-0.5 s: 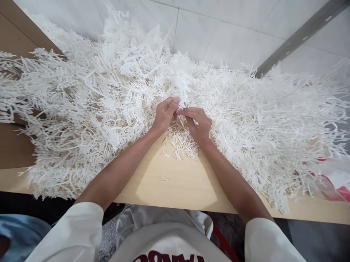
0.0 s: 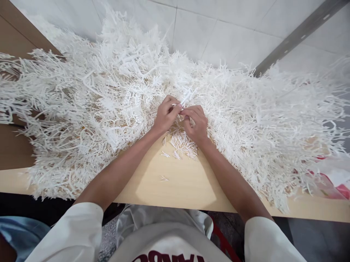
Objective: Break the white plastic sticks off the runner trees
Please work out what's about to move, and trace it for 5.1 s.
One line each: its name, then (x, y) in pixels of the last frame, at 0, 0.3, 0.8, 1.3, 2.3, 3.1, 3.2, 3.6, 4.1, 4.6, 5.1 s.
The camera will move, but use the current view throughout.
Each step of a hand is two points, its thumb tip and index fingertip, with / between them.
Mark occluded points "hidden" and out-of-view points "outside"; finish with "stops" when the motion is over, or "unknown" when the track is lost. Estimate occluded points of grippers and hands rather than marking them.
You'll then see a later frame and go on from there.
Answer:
white plastic runner tree: (182, 104) (182, 104) (183, 108) (181, 111) (184, 115) (182, 114) (181, 113) (178, 117) (191, 105) (203, 107) (206, 107)
left hand: (183, 103)/(182, 109) (176, 100)/(187, 100) (177, 99)/(186, 107) (185, 103)/(179, 112) (181, 99)/(181, 107) (188, 105)/(184, 111) (187, 104)/(181, 110) (184, 103)/(177, 112) (190, 109)/(186, 118) (189, 114)/(189, 108) (191, 114)/(191, 104)
right hand: (187, 116)/(179, 116) (181, 112)/(181, 106) (188, 108)/(187, 109) (181, 114)/(182, 119) (187, 121)/(185, 122) (186, 108)/(187, 117) (184, 110)/(186, 118) (183, 117)/(187, 125) (200, 103)/(196, 101) (205, 95)/(203, 99) (212, 96)/(208, 101)

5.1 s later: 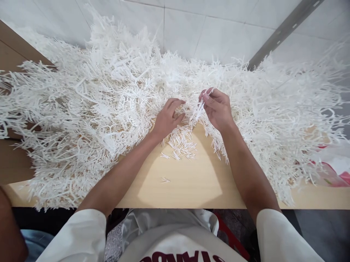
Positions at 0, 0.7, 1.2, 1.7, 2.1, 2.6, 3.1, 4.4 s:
white plastic runner tree: (201, 106) (220, 100) (187, 109) (182, 113) (178, 115) (201, 116) hidden (211, 104)
left hand: (187, 114)/(186, 103) (178, 103)/(177, 104) (177, 103)/(180, 104) (176, 101)/(178, 102) (182, 107)/(182, 105) (178, 105)/(177, 97) (178, 104)/(174, 92) (181, 111)/(185, 101)
right hand: (206, 94)/(203, 98) (228, 70)/(214, 90) (191, 106)/(188, 92) (199, 113)/(194, 112) (183, 108)/(182, 105) (195, 121)/(195, 123) unknown

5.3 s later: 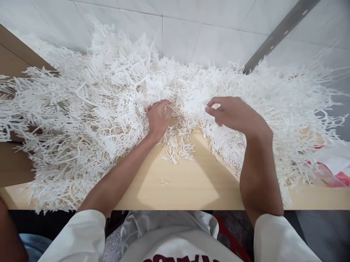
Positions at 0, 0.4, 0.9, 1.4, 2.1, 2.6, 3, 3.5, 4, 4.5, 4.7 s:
small white plastic runner sprig with sticks: hidden (200, 117) (187, 121) (184, 116) (183, 117) (180, 116) (183, 117) (186, 111) (189, 121) (188, 120) (186, 119)
small heap of loose white plastic sticks: (178, 146) (178, 146) (178, 146) (178, 146) (178, 146) (178, 146) (178, 146) (178, 146) (178, 145) (185, 148) (186, 149)
left hand: (168, 106)/(173, 104) (194, 117)/(193, 100) (195, 115)/(186, 113) (194, 118)/(184, 114) (185, 119)/(184, 120) (184, 115)/(184, 116) (185, 119)/(186, 121) (183, 113)/(186, 111) (191, 122)/(192, 126) (187, 121)/(186, 121) (183, 120)/(183, 122)
right hand: (208, 109)/(208, 113) (201, 122)/(208, 127) (193, 131)/(194, 130) (187, 112)/(191, 113) (189, 109)/(190, 113) (180, 104)/(184, 109) (183, 107)/(192, 116) (189, 104)/(189, 106) (190, 118)/(196, 122) (191, 119)/(197, 123) (193, 124)/(199, 124)

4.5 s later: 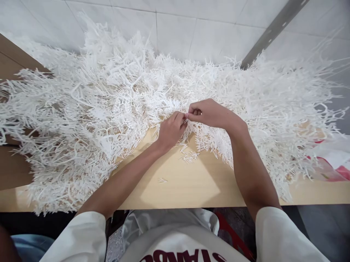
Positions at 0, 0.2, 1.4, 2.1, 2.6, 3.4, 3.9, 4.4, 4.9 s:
small white plastic runner sprig with sticks: (185, 118) (183, 117) (170, 108) (163, 99) (186, 121) (174, 115) (177, 117) (182, 120) (183, 123)
left hand: (184, 120)/(183, 120) (180, 118)/(180, 120) (170, 96)/(171, 101) (161, 84)/(162, 91) (179, 110)/(178, 116) (174, 105)/(175, 106) (178, 108)/(179, 109) (183, 112)/(184, 112) (184, 115)/(183, 120)

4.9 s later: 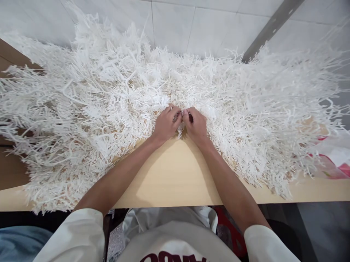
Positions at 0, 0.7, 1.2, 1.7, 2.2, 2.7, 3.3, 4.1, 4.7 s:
small white plastic runner sprig with sticks: (181, 121) (180, 119) (181, 118) (178, 112) (183, 111) (182, 112) (179, 114) (179, 118) (187, 111)
left hand: (182, 112)/(181, 117) (179, 106)/(177, 113) (183, 108)/(183, 111) (183, 109)/(184, 104) (182, 109)/(181, 108) (178, 110)/(180, 110) (177, 114)/(179, 110) (173, 117)/(169, 119) (183, 110)/(181, 99)
right hand: (185, 111)/(185, 118) (190, 111)/(186, 114) (181, 109)/(183, 107) (181, 112)/(179, 112) (183, 111)/(182, 108) (184, 111)/(183, 110) (182, 114)/(182, 115) (181, 116)/(183, 123) (186, 111)/(183, 113)

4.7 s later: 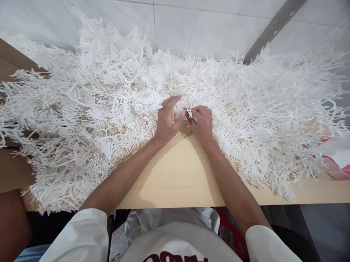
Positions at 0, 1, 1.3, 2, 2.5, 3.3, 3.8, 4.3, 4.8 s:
left hand: (185, 112)/(184, 101) (185, 113)/(182, 113) (182, 114)/(181, 113) (183, 113)/(185, 113) (180, 114)/(182, 114) (178, 114)/(180, 110) (184, 117)/(185, 118) (182, 119)/(185, 117) (186, 111)/(183, 107)
right hand: (188, 112)/(185, 115) (186, 112)/(185, 113) (185, 113)/(184, 116) (187, 113)/(185, 116) (186, 112)/(185, 113) (193, 108)/(189, 111) (187, 112)/(184, 113) (191, 108)/(191, 108) (188, 113)/(187, 112)

